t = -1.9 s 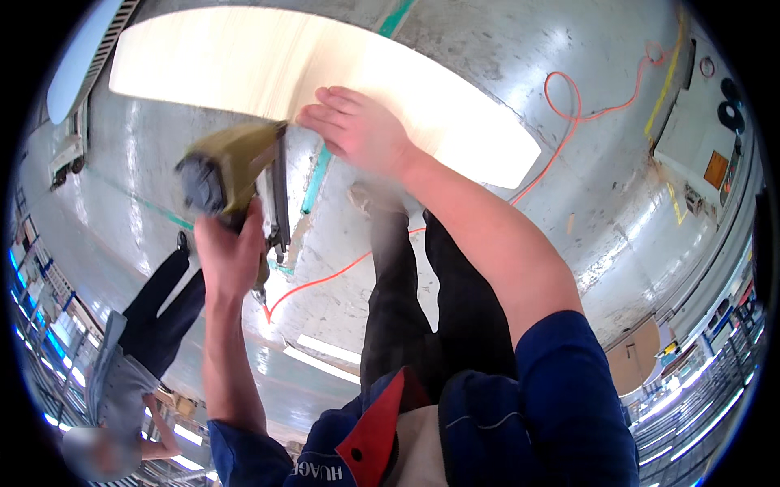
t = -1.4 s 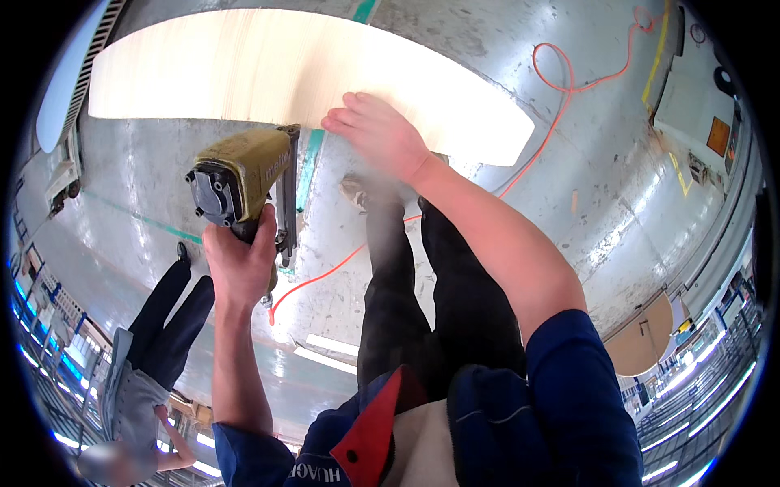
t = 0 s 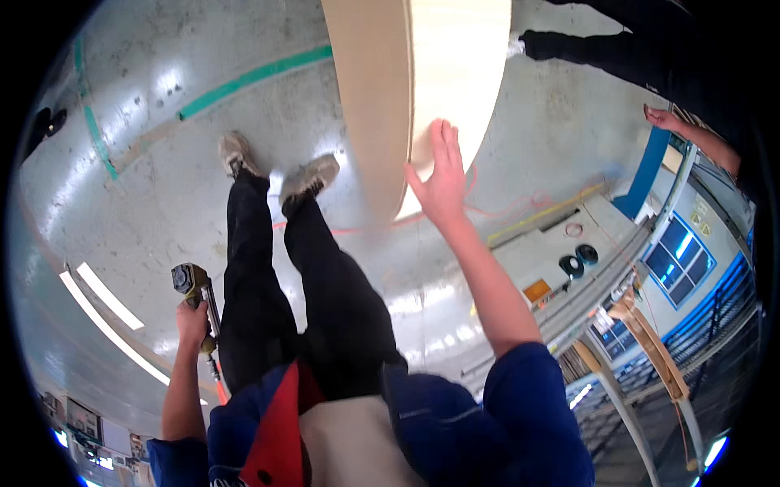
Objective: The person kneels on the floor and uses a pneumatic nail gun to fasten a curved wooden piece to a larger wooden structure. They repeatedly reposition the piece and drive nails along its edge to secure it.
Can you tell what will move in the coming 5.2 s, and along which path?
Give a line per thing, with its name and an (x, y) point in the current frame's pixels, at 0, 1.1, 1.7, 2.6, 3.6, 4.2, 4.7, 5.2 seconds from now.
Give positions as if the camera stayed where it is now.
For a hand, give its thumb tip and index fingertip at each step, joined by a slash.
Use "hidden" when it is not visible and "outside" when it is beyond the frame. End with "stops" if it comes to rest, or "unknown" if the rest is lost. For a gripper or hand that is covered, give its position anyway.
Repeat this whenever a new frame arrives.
olive-yellow pneumatic nail gun: (195, 298) (256, 239) (369, 183) (348, 211) (381, 222) (394, 226) (401, 224) (389, 217)
left hand: (206, 305)/(204, 313) (267, 260)/(258, 266) (378, 196)/(355, 202) (354, 224)/(345, 232) (378, 246)/(379, 216) (377, 251)/(374, 219) (391, 250)/(384, 222) (383, 248)/(375, 218)
right hand: (409, 167)/(437, 124) (407, 180)/(413, 149) (392, 180)/(404, 151) (392, 188)/(405, 161) (376, 206)/(396, 175) (418, 195)/(401, 179) (411, 189)/(397, 174) (370, 208)/(385, 179)

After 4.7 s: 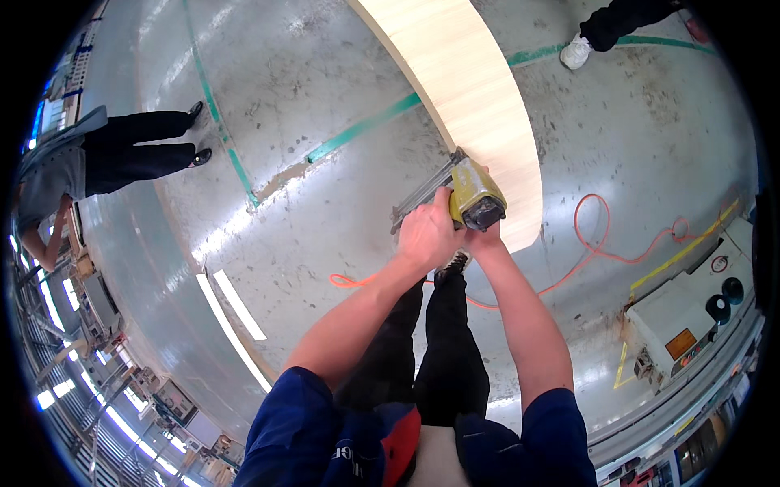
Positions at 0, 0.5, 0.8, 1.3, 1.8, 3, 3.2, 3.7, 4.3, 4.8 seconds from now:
olive-yellow pneumatic nail gun: (463, 198) (457, 199) (451, 200) (451, 198) (449, 218) (456, 218) (457, 218) (378, 286) (358, 339) (438, 282)
left hand: (457, 229)/(444, 197) (455, 234)/(441, 200) (454, 229)/(444, 198) (455, 229)/(443, 199) (449, 241)/(442, 219) (458, 248)/(451, 226) (457, 249)/(448, 221) (377, 302)/(370, 291) (363, 344)/(359, 344) (438, 302)/(431, 278)
right hand: (488, 182)/(470, 167) (444, 197)/(455, 168) (447, 203)/(469, 165) (445, 201)/(460, 164) (450, 223)/(475, 187) (455, 205)/(464, 185) (454, 209)/(467, 183) (491, 184)/(495, 182) (492, 181)/(501, 188) (490, 205)/(498, 206)

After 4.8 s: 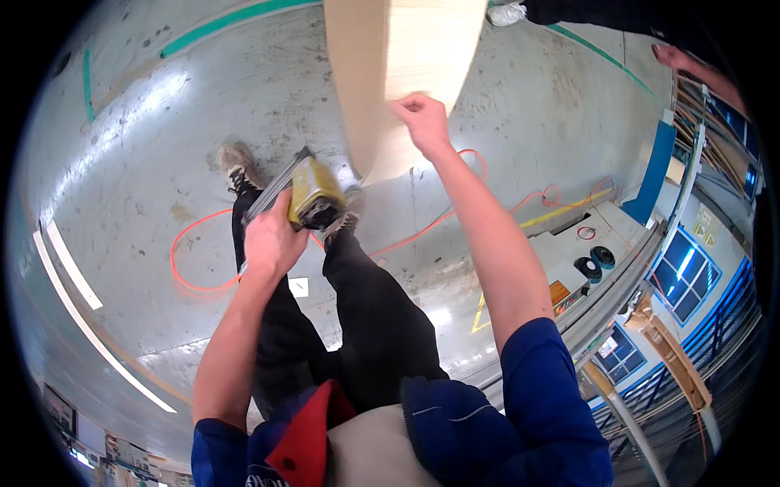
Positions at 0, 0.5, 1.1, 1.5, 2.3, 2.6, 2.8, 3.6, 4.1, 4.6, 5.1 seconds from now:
olive-yellow pneumatic nail gun: (302, 197) (373, 152) (371, 152) (365, 177) (371, 170) (372, 170) (369, 175) (375, 193) (332, 222) (289, 334) (306, 343)
left hand: (301, 226)/(292, 192) (362, 180)/(364, 144) (359, 176)/(362, 144) (357, 203)/(357, 175) (361, 194)/(366, 166) (361, 198)/(364, 166) (360, 209)/(361, 178) (363, 214)/(364, 186) (333, 245)/(322, 222) (295, 343)/(289, 342) (315, 348)/(313, 348)
right hand: (386, 105)/(393, 110) (379, 103)/(385, 106) (381, 102)/(386, 106) (380, 125)/(388, 128) (376, 125)/(381, 127) (376, 126)/(381, 128) (374, 127)/(382, 129) (378, 143)/(385, 146) (401, 158)/(405, 164) (420, 180)/(418, 182) (418, 75)/(423, 95)

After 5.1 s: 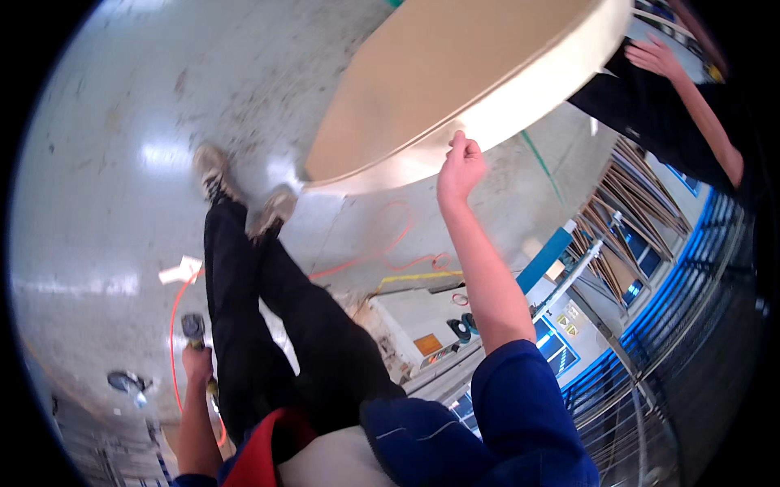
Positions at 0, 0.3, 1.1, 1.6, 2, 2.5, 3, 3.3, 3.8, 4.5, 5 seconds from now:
olive-yellow pneumatic nail gun: (195, 341) (192, 334) (141, 271) (131, 198) (135, 159) (126, 64) hidden hidden hidden hidden hidden
left hand: (205, 349)/(201, 348) (203, 347)/(197, 346) (155, 292)/(142, 280) (143, 225)/(124, 211) (152, 178)/(131, 180) (146, 71)/(123, 83) unknown
right hand: (460, 131)/(449, 148) (500, 80)/(496, 100) (483, 91)/(489, 111) (471, 106)/(476, 124) (568, 35)/(554, 41) unknown

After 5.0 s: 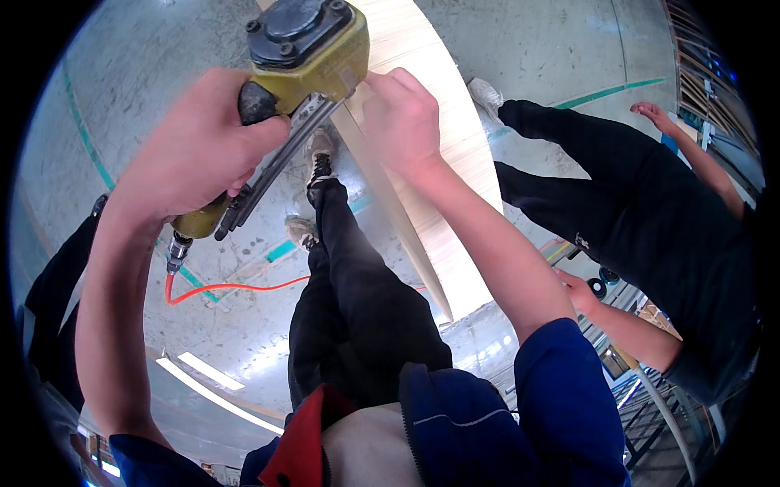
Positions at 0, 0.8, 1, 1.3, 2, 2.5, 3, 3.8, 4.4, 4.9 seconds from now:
olive-yellow pneumatic nail gun: (283, 95) (306, 95) (318, 100) (180, 136) (205, 201) (169, 78) outside outside outside outside
left hand: (284, 129)/(269, 115) (294, 127)/(275, 111) (293, 129)/(276, 99) (185, 156)/(178, 153) (208, 210)/(207, 210) (166, 90)/(165, 94) outside (203, 9)/(201, 10) outside outside
right hand: (372, 96)/(360, 74) (385, 80)/(370, 61) (389, 85)/(374, 67) (388, 95)/(373, 74) outside outside outside outside outside outside

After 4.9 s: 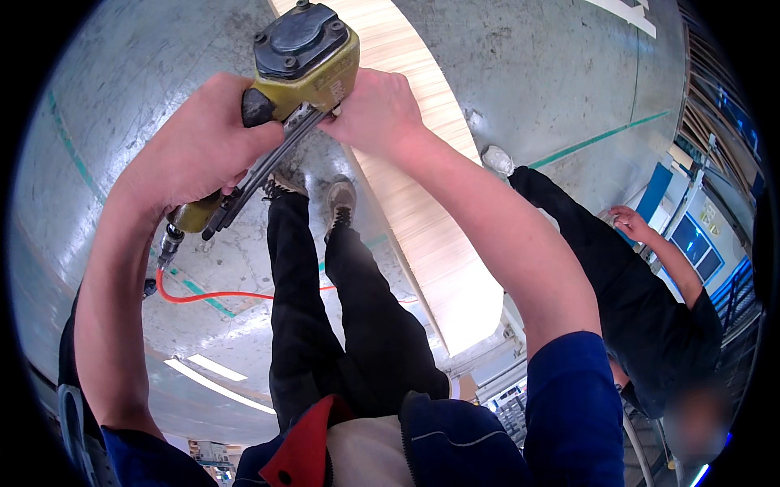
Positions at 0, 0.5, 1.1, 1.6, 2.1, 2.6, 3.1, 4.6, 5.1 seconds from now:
olive-yellow pneumatic nail gun: (280, 97) (287, 98) (179, 126) (178, 98) outside outside outside outside outside
left hand: (275, 134)/(261, 121) (270, 132)/(258, 115) (174, 152)/(164, 154) (172, 112)/(171, 112) outside/(204, 4) outside outside outside outside
right hand: (320, 116)/(339, 98) (325, 119)/(337, 96) (329, 102)/(323, 72) (266, 5)/outside outside outside (259, 1)/outside (255, 3)/outside (267, 8)/outside

